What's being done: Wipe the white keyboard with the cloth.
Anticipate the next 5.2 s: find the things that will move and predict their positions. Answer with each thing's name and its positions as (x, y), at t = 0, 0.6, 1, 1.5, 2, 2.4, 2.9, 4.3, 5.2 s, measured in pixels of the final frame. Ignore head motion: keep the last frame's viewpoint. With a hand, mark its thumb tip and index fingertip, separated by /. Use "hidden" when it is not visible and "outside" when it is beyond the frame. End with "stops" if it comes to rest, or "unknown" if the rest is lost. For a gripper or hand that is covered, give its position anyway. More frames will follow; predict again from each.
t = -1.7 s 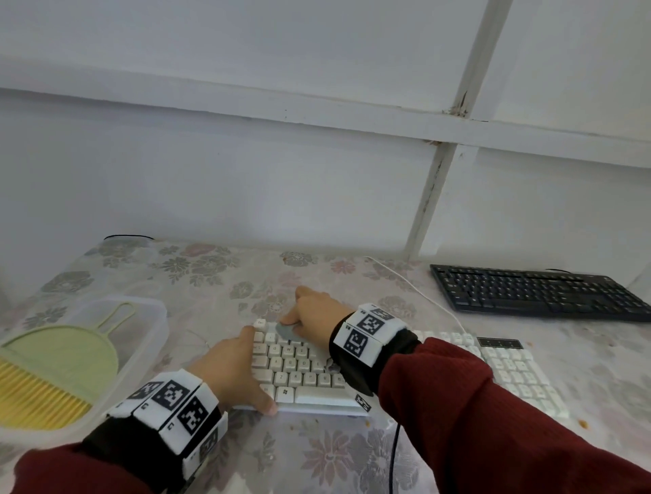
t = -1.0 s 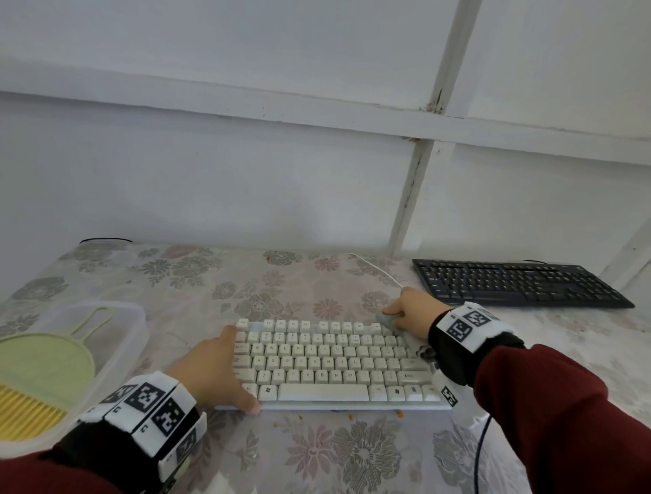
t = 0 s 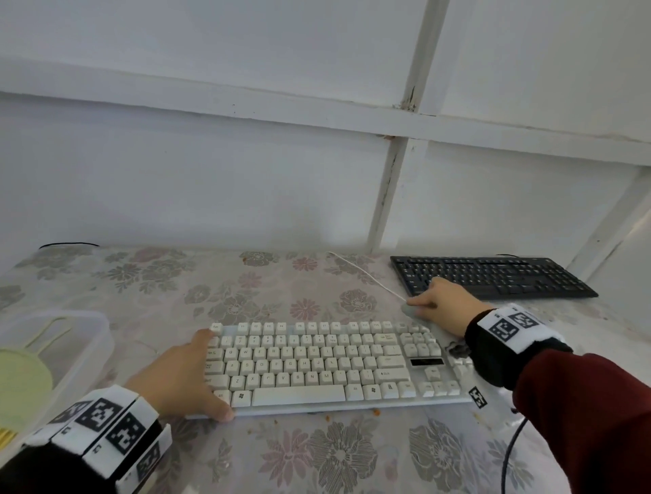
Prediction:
grey cloth: (416, 315) (436, 331) (475, 330) (451, 335) (469, 320) (251, 329) (211, 346) (215, 345) (316, 345)
left hand: (240, 414)/(220, 331) (240, 416)/(221, 331) (241, 415)/(219, 330) (240, 416)/(222, 329) (238, 416)/(218, 330) (235, 414)/(214, 337) (228, 415)/(215, 333) (227, 417)/(215, 346) (230, 415)/(216, 334)
right hand: (409, 307)/(403, 303) (433, 321)/(423, 315) (479, 321)/(475, 327) (446, 325)/(442, 324) (465, 306)/(467, 308) (251, 321)/(265, 336) (225, 342)/(226, 351) (222, 336)/(230, 349) (315, 336)/(316, 342)

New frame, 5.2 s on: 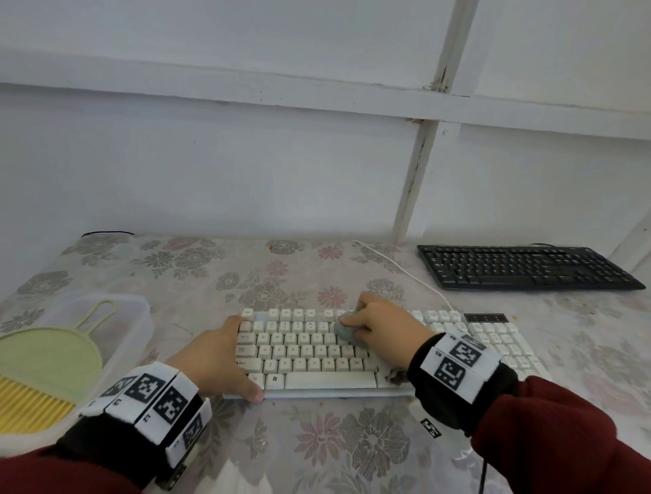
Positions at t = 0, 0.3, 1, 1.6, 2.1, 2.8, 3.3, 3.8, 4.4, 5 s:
grey cloth: (346, 332) (333, 322) (397, 337) (392, 318) (382, 328) (438, 331) (445, 331) (436, 330) (479, 327) (504, 333)
right hand: (345, 323)/(346, 330) (336, 317)/(342, 326) (396, 325)/(396, 330) (391, 309)/(393, 318) (394, 329)/(393, 344) (439, 331)/(440, 339) (436, 320)/(441, 328) (436, 319)/(446, 328) (485, 321)/(492, 336) (501, 324)/(507, 330)

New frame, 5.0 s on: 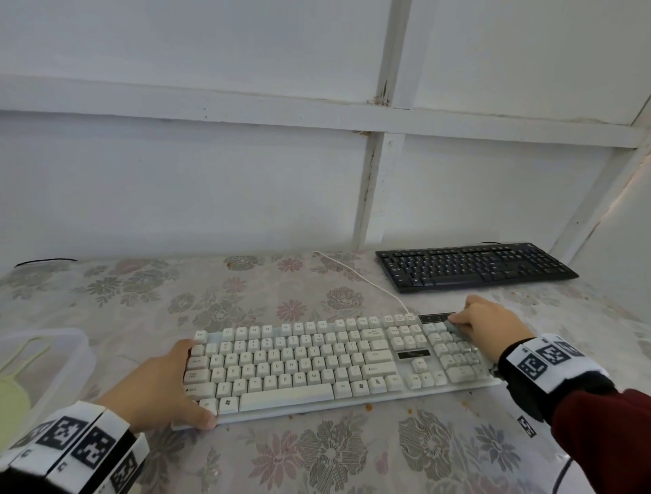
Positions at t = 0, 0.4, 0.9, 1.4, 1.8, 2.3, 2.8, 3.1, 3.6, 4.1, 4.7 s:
grey cloth: (456, 330) (430, 321) (477, 328) (226, 353) (236, 356) (249, 360) (188, 368) (224, 368) (310, 354) (333, 356) (332, 342)
left hand: (220, 424)/(205, 341) (221, 422)/(206, 341) (220, 423)/(206, 340) (211, 425)/(205, 344) (206, 426)/(203, 351) stops
right hand: (452, 322)/(459, 327) (429, 317)/(434, 324) (469, 320)/(481, 336) (229, 344)/(244, 354) (202, 360)/(196, 354) (277, 355)/(267, 369) (202, 363)/(193, 364) (234, 360)/(234, 371) (306, 341)/(319, 352) (329, 348)/(327, 355) (318, 332)/(323, 341)

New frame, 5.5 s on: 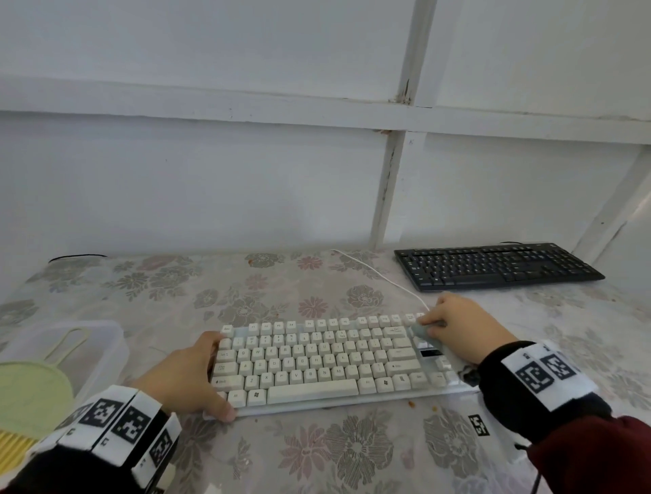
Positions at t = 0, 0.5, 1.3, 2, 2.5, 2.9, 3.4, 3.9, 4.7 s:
grey cloth: (421, 332) (433, 342) (462, 339) (493, 341) (462, 344) (510, 344) (256, 367) (233, 378) (236, 370)
left hand: (238, 418)/(230, 337) (238, 424)/(229, 338) (240, 419)/(231, 338) (238, 421)/(229, 339) (239, 421)/(230, 337) (236, 432)/(230, 340) (235, 418)/(230, 337) (232, 415)/(229, 337) (232, 420)/(229, 338)
right hand: (422, 322)/(426, 330) (430, 333)/(424, 337) (455, 327)/(457, 335) (483, 328)/(485, 336) (453, 326)/(455, 337) (495, 328)/(503, 337) (249, 359)/(269, 369) (236, 367)/(234, 365) (228, 361)/(241, 370)

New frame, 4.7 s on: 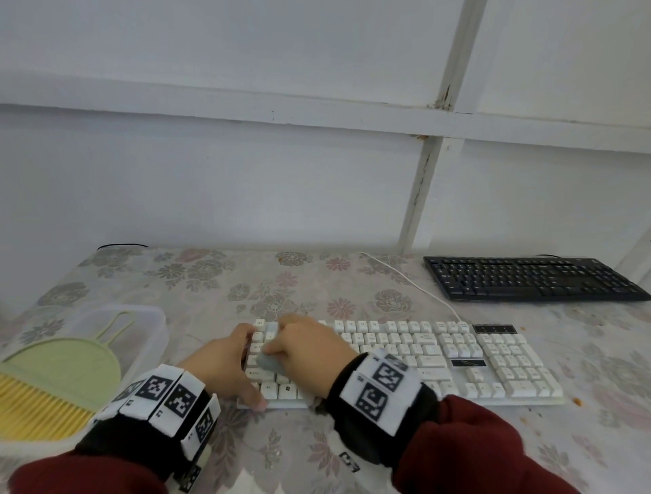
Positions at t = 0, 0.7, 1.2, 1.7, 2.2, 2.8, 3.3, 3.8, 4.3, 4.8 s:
grey cloth: (270, 363) (335, 366) (347, 365) (408, 367) (372, 354) (429, 367) (458, 374) (477, 360) (464, 368) (501, 364)
right hand: (263, 353)/(274, 363) (328, 355)/(339, 362) (350, 355)/(352, 369) (407, 354)/(406, 365) (359, 343)/(373, 358) (419, 355)/(429, 369) (459, 357)/(460, 373) (471, 346)/(465, 351) (467, 354)/(448, 354) (495, 351)/(489, 352)

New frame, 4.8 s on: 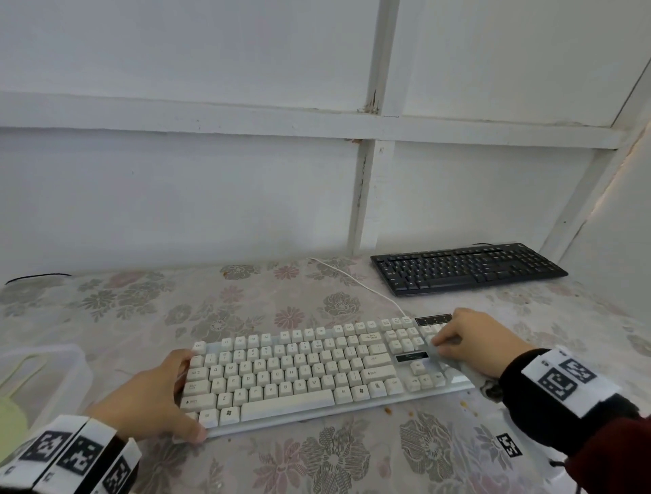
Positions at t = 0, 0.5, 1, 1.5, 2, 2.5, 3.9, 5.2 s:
grey cloth: (439, 353) (467, 349) (454, 352) (480, 345) (285, 373) (197, 410) (280, 393) (288, 395)
left hand: (209, 440)/(203, 353) (210, 436)/(202, 353) (208, 438)/(202, 354) (207, 440)/(204, 356) (206, 441)/(202, 354) (199, 438)/(201, 352) (198, 450)/(202, 355) (199, 446)/(202, 356)
right hand: (433, 342)/(429, 343) (464, 343)/(457, 338) (447, 347)/(449, 350) (479, 344)/(474, 338) (277, 360)/(274, 366) (201, 392)/(199, 388) (276, 377)/(278, 376) (284, 377)/(282, 383)

